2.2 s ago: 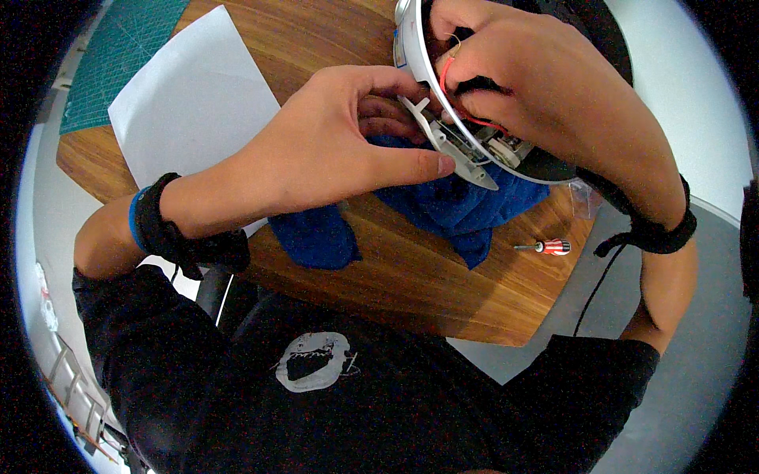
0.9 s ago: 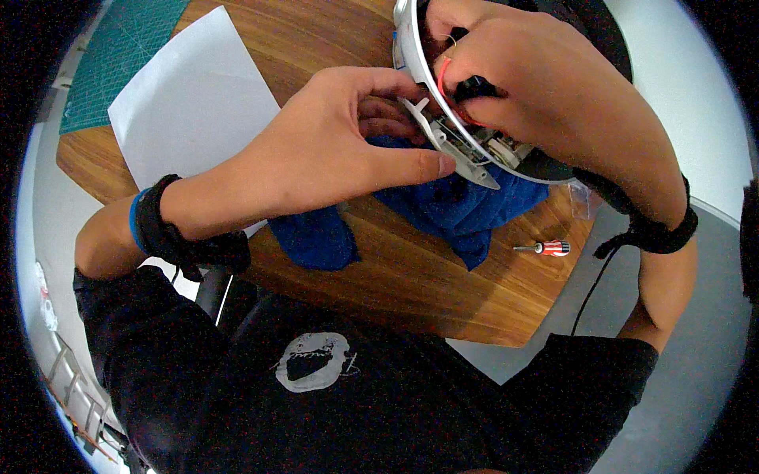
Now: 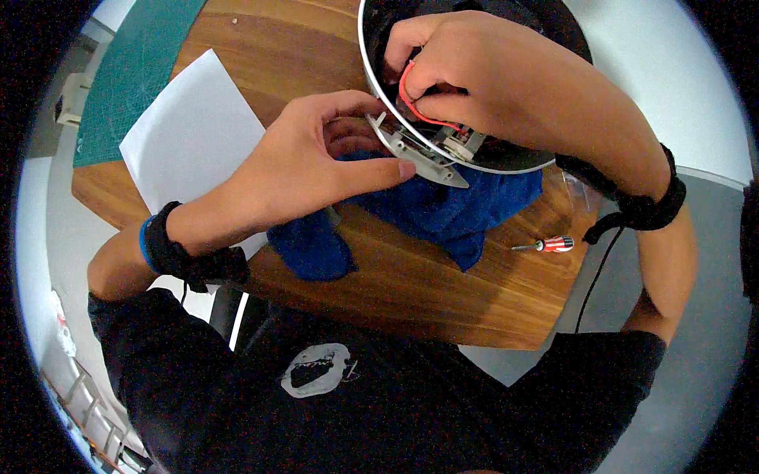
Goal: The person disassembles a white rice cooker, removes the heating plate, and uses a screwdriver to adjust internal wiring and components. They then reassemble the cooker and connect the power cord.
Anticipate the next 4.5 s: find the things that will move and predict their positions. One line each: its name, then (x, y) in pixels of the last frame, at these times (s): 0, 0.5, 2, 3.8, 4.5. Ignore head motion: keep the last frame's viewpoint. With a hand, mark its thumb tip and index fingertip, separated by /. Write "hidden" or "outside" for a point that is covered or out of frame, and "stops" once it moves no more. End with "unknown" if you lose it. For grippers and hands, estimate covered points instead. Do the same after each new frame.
white rice cooker body: (474, 73) (487, 75) (474, 56) (474, 59) (482, 60)
screwdriver with stars-and-stripes handle: (549, 245) (549, 245) (535, 49) (509, 44) (507, 50)
left hand: (406, 174)/(409, 120) (410, 173)/(411, 123) (411, 171)/(408, 131) (413, 179)/(413, 136) (414, 182)/(418, 137)
right hand: (443, 118)/(463, 120) (563, 106)/(556, 80) (560, 66)/(497, 39) (556, 39)/outside outside

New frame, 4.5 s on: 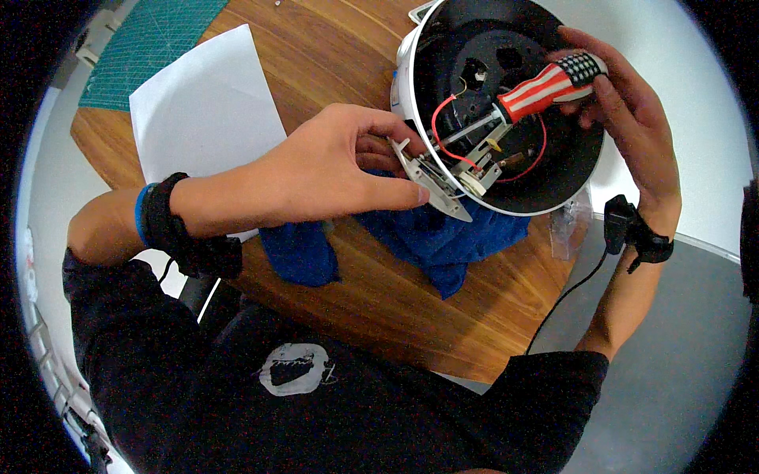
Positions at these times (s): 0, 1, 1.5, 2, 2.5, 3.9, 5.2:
screwdriver with stars-and-stripes handle: (528, 100) (514, 94) (517, 98) (510, 93) (528, 99) (524, 101) (604, 135)
left hand: (418, 201)/(429, 161) (419, 209)/(429, 169) (421, 208)/(431, 171) (417, 203)/(428, 167) (426, 207)/(442, 170) (424, 206)/(436, 171) (416, 195)/(438, 159)
right hand: (595, 62)/(567, 34) (593, 45)/(558, 22) (585, 58)/(563, 38) (597, 50)/(564, 27) (609, 65)/(592, 33) (602, 68)/(581, 39) (675, 143)/(667, 126)

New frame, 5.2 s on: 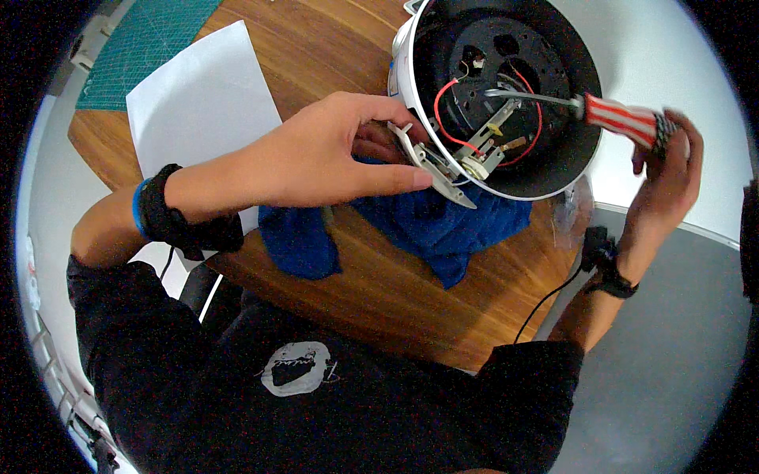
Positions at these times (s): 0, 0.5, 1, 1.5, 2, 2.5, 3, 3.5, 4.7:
white rice cooker body: (498, 95) (493, 93) (490, 84) (501, 65) (505, 60) (500, 43) (488, 38) (487, 40) (489, 46)
white control panel with blue label: (433, 168) (421, 163) (421, 163) (481, 114) (495, 96) (474, 88) (454, 96) (460, 92) (472, 77)
screwdriver with stars-and-stripes handle: (602, 114) (507, 251) (507, 271) stops
left hand: (414, 184)/(435, 148) (357, 152)/(375, 107) (383, 145)/(433, 122) (460, 106)/(486, 80) (497, 94)/(516, 65) (454, 75)/(492, 48) (425, 76)/(458, 52) (442, 82)/(520, 42) (448, 61)/(474, 33)
right hand: (674, 124)/(665, 108) (537, 216)/(534, 216) (528, 221)/(539, 201) (506, 152)/(548, 114) (526, 125)/(552, 104) (500, 118)/(525, 95) (481, 129)/(520, 103) (482, 119)/(520, 102) (484, 112)/(529, 87)

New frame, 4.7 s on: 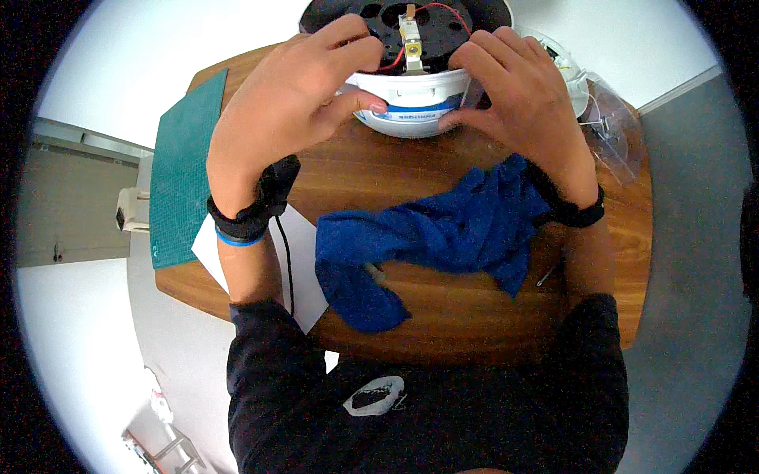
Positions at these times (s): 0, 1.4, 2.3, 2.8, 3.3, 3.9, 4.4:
white control panel with blue label: (412, 97) (418, 82) (430, 63) (429, 70) (431, 77) (430, 72) (429, 85)
left hand: (377, 105)/(372, 68) (394, 107)/(380, 54) (386, 92)/(381, 33) (388, 91)/(395, 29) (399, 104)/(397, 37) (400, 96)/(398, 45) (394, 101)/(400, 55)
right hand: (450, 116)/(461, 67) (471, 103)/(441, 54) (463, 86)/(447, 22) (458, 94)/(457, 30) (465, 96)/(455, 48) (462, 90)/(443, 40) (452, 111)/(439, 50)

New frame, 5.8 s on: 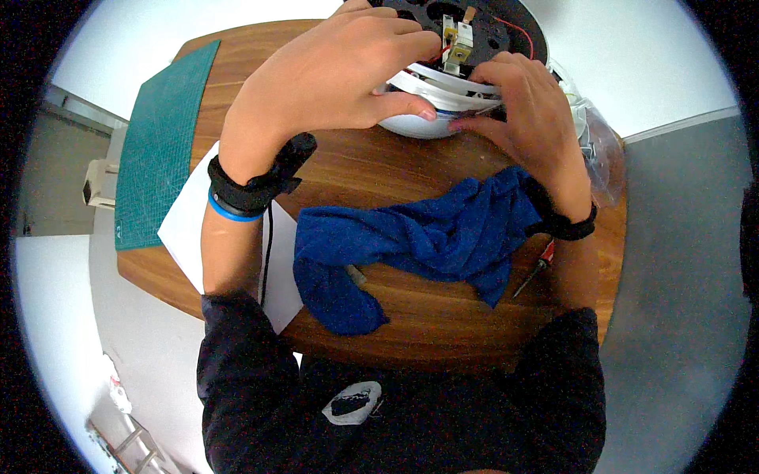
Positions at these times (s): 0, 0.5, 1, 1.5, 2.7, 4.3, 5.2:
white rice cooker body: (448, 59) (440, 61) (443, 63) (443, 66) (446, 56) (393, 82) (376, 71)
white control panel with blue label: (439, 98) (440, 98) (440, 104) (441, 106) (415, 142) hidden hidden
round white cooker base cover: (569, 101) (569, 101) (569, 101) (569, 101) (569, 101) (569, 101) (542, 141)
left hand: (437, 115)/(408, 61) (412, 104)/(407, 57) (424, 102)/(420, 64) (424, 99)/(421, 72) (370, 114)/(382, 57) (347, 122)/(370, 21) (349, 113)/(335, 28)
right hand: (464, 121)/(470, 68) (469, 111)/(484, 82) (473, 119)/(488, 90) (474, 113)/(485, 97) (472, 150)/(492, 82) (467, 99)/(466, 48) (536, 136)/(538, 109)

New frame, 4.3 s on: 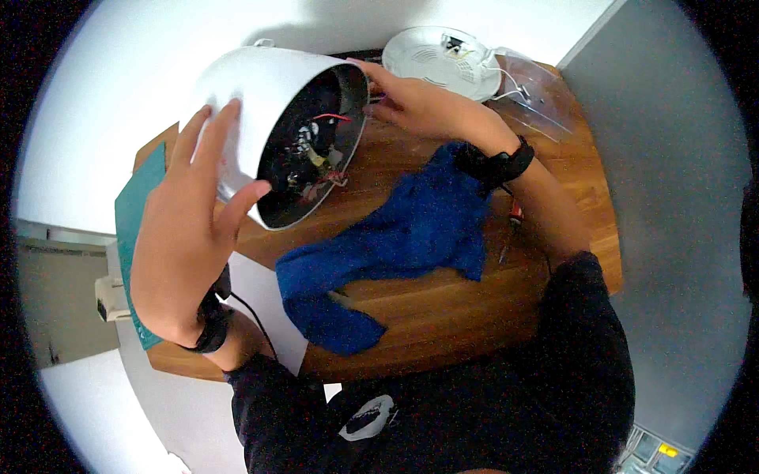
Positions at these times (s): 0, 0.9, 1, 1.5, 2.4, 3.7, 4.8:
white rice cooker body: (282, 133) (258, 135) (258, 137) (250, 146) (254, 151) (256, 156) (269, 151)
round white cooker base cover: (441, 63) (434, 112) stops
left hand: (250, 187)/(227, 105) (252, 178)/(212, 120) (253, 182)/(212, 120) (249, 178)/(216, 119) (234, 194)/(254, 102) (229, 197)/(259, 127) (266, 214)/(278, 188)
right hand: (364, 108)/(341, 65) (449, 107)/(437, 81) (455, 123)/(439, 101) (439, 87)/(428, 74) (337, 185)/(312, 157) (292, 164)/(306, 145) (351, 190)/(334, 172)

